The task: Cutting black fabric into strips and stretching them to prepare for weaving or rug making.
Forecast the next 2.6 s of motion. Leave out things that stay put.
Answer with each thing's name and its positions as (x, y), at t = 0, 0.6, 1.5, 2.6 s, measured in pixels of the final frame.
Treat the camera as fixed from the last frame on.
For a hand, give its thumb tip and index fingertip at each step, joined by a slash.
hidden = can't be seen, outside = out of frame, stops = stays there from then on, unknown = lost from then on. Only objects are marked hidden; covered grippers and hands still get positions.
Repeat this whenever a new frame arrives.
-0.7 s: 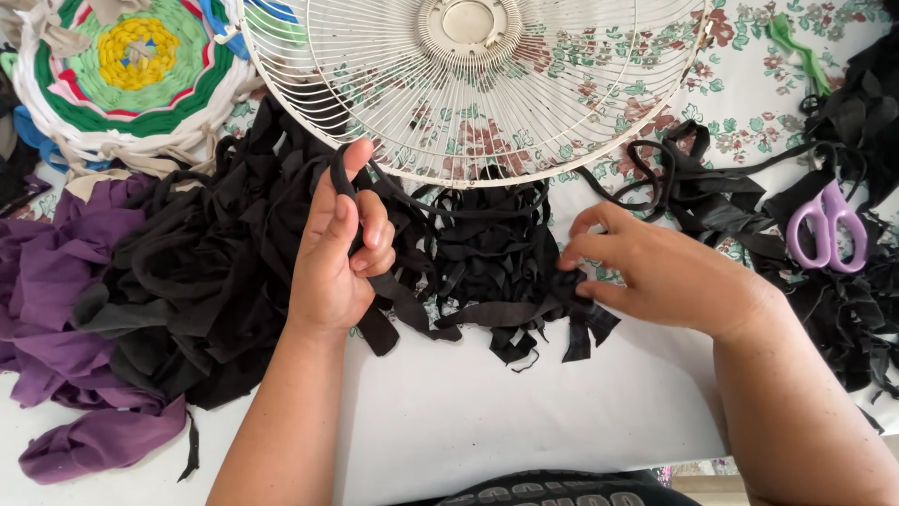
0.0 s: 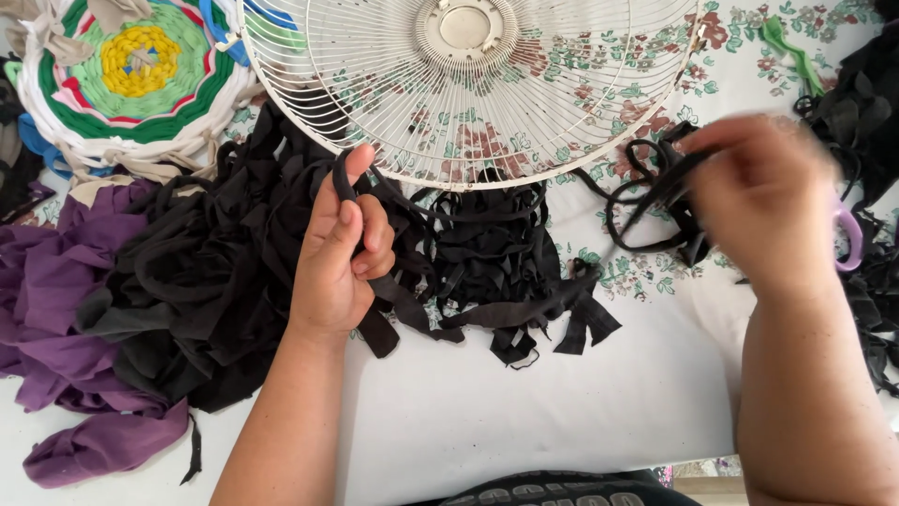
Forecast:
long black fabric strip: (344, 180) (531, 301) (526, 283) (507, 245)
left hand: (348, 207)/(365, 154) (518, 329)/(526, 344) (503, 304)/(536, 298) (435, 246)/(459, 237)
right hand: (723, 167)/(703, 155) (560, 298)/(557, 310) (546, 325)/(531, 280) (577, 216)/(647, 131)

